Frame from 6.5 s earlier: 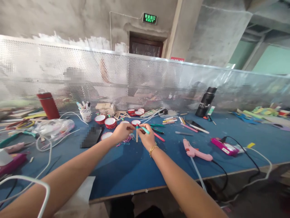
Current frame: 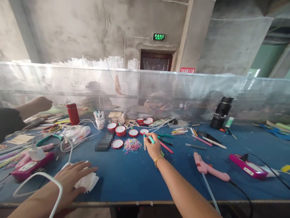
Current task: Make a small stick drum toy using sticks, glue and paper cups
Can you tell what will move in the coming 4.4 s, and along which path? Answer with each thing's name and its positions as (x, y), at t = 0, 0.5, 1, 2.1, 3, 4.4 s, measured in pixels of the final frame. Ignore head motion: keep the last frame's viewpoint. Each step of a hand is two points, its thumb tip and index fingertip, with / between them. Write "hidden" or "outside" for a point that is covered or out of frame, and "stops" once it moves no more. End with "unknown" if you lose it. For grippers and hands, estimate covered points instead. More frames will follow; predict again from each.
white folded tissue: (87, 181) (70, 171) stops
left hand: (85, 182)/(98, 168) (111, 149)/(107, 156) unknown
right hand: (145, 138)/(146, 136) (146, 137)/(147, 136) (144, 138)/(146, 136) (144, 138)/(146, 136) (152, 135)/(150, 135) (146, 139)/(147, 142)

